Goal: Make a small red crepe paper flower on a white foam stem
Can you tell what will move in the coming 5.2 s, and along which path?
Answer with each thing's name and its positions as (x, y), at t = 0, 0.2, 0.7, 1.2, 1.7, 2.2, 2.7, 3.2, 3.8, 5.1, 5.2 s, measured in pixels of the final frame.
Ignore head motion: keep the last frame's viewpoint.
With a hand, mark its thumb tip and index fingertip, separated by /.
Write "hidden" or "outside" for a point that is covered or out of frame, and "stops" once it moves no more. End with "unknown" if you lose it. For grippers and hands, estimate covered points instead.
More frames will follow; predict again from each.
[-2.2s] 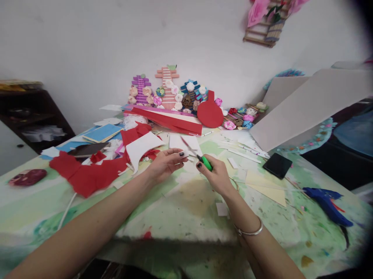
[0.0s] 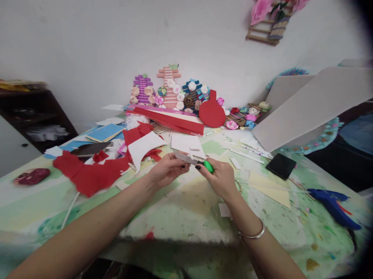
green utility knife: (205, 164) (206, 164) (205, 164) (205, 164) (206, 163) (204, 165) (206, 163) (205, 165) (210, 159) (212, 164) (212, 164)
left hand: (189, 161)/(187, 156) (189, 160)/(187, 156) (189, 164)/(188, 159) (189, 164)/(189, 159) (187, 160)/(185, 159) (190, 165)/(190, 162) (186, 161)/(186, 158) (188, 164)/(187, 162) (186, 159)/(184, 155) (194, 168)/(194, 162) (194, 166)/(194, 162)
right hand: (197, 164)/(208, 174) (197, 164)/(208, 173) (197, 164)/(209, 173) (197, 164)/(207, 174) (200, 163)/(210, 174) (197, 165)/(207, 174) (199, 163)/(208, 174) (197, 165)/(208, 174) (205, 158)/(213, 171) (200, 165)/(201, 162) (199, 166)/(200, 166)

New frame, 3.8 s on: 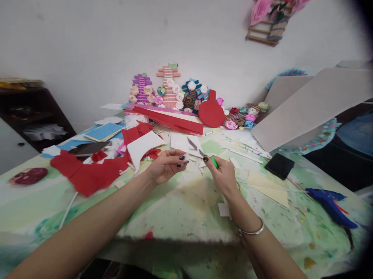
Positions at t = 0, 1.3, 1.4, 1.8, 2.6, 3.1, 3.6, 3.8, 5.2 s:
green utility knife: (209, 159) (212, 163) (211, 163) (212, 159) (202, 168) (202, 168) (207, 165) (205, 167) (228, 173)
thin white foam strip: (186, 158) (194, 164) (194, 163) (191, 156) (191, 160) (191, 160) (189, 160) (188, 160) (181, 154)
left hand: (185, 159)/(184, 155) (194, 168)/(193, 162) (194, 166)/(193, 161) (190, 158)/(190, 158) (193, 165)/(191, 161) (193, 166)/(192, 161) (191, 164)/(188, 163) (191, 166)/(189, 161) (182, 156)/(183, 155)
right hand: (205, 158)/(212, 171) (199, 164)/(200, 161) (198, 165)/(199, 165) (199, 162)/(199, 160) (193, 171)/(207, 173) (193, 169)/(207, 174) (198, 165)/(211, 173) (197, 166)/(210, 174) (231, 170)/(224, 164)

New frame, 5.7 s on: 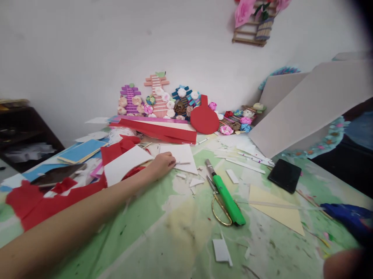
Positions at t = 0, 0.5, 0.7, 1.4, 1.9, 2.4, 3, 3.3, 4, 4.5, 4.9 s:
thin white foam strip: (175, 163) (176, 161) (175, 162) (173, 177) (169, 198) (170, 200) (170, 200) (170, 200) (170, 201) (171, 200) (168, 200)
small white foam rectangle: (233, 176) (233, 176) (233, 176) (197, 173) (171, 202) (170, 204) (170, 204) (170, 204) (170, 205) (171, 203) (170, 201)
left hand: (175, 163)/(177, 167) (174, 164)/(174, 158) (175, 163)/(175, 159) (172, 181)/(174, 176) (166, 207)/(169, 199) (163, 206)/(167, 202) (164, 209)/(169, 201) (162, 206)/(167, 200) (164, 204)/(167, 202) (165, 207)/(164, 205) (163, 205)/(167, 199)

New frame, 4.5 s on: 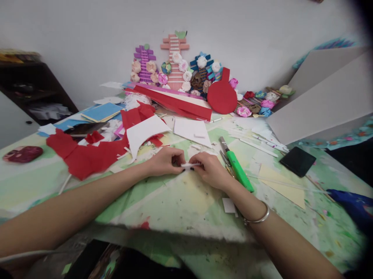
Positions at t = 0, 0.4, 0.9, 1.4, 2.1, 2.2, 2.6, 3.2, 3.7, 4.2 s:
thin white foam strip: (188, 164) (188, 161) (189, 165) (190, 164) (189, 167) (190, 167) (191, 158) (191, 163) (190, 156) (185, 147)
small white foam rectangle: (188, 167) (190, 163) (190, 168) (191, 167) (189, 171) (189, 170) (194, 159) (193, 165) (193, 157) (187, 150)
left hand: (183, 168)/(182, 167) (184, 165)/(188, 160) (188, 164)/(191, 165) (190, 163)/(188, 166) (191, 167)/(189, 169) (192, 167)/(189, 168) (190, 168)/(185, 168) (191, 170)/(187, 170) (191, 165)/(189, 166) (188, 156)/(188, 159)
right hand: (197, 167)/(190, 166) (196, 160)/(191, 162) (198, 164)/(193, 165) (198, 160)/(194, 163) (197, 163)/(191, 167) (200, 161)/(191, 162) (197, 165)/(190, 149) (198, 164)/(188, 162) (203, 157)/(199, 138) (224, 162)/(233, 160)

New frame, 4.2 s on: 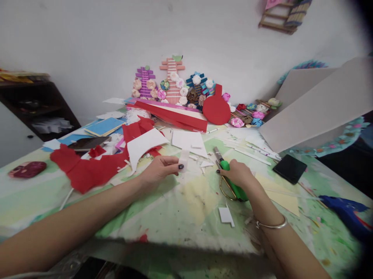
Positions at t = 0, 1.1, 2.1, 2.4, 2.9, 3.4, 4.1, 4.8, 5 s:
green utility knife: (228, 172) (194, 167) (192, 167) (193, 167) (192, 168) (192, 167) (193, 168) stops
left hand: (185, 167)/(184, 170) (176, 162)/(174, 167) (176, 163)/(173, 171) (176, 163)/(174, 171) (176, 164)/(173, 171) (178, 164)/(176, 169) (175, 165)/(174, 171) (177, 165)/(176, 171) (174, 162)/(172, 169)
right hand: (220, 171)/(228, 169) (195, 171)/(199, 173) (191, 172)/(197, 173) (192, 172)/(199, 173) (192, 173)/(198, 174) (190, 173)/(197, 173) (194, 174)/(199, 174) (194, 172)/(199, 173) (196, 171)/(200, 174)

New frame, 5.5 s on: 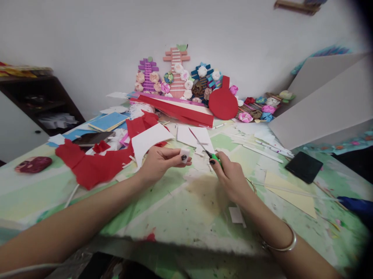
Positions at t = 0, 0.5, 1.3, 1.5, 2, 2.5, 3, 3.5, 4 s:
green utility knife: (213, 157) (212, 161) (223, 158) (222, 158) (216, 161) (211, 163) (208, 169) stops
thin white foam strip: (185, 154) (202, 159) (204, 159) (203, 159) (202, 162) (200, 158) (196, 155) stops
small white foam rectangle: (186, 159) (202, 165) (205, 165) (204, 166) (203, 168) (201, 164) (197, 160) stops
left hand: (187, 157)/(190, 156) (202, 165)/(205, 169) (204, 166)/(204, 169) (203, 168)/(204, 170) (202, 164)/(204, 169) (202, 164)/(204, 167) (198, 159)/(195, 163) stops
right hand: (210, 161)/(213, 166) (200, 175)/(201, 158) (204, 173)/(205, 159) (202, 176)/(205, 160) (206, 175)/(203, 162) (205, 172)/(203, 156) (205, 177)/(208, 170) (205, 177)/(212, 173) (204, 178)/(213, 175)

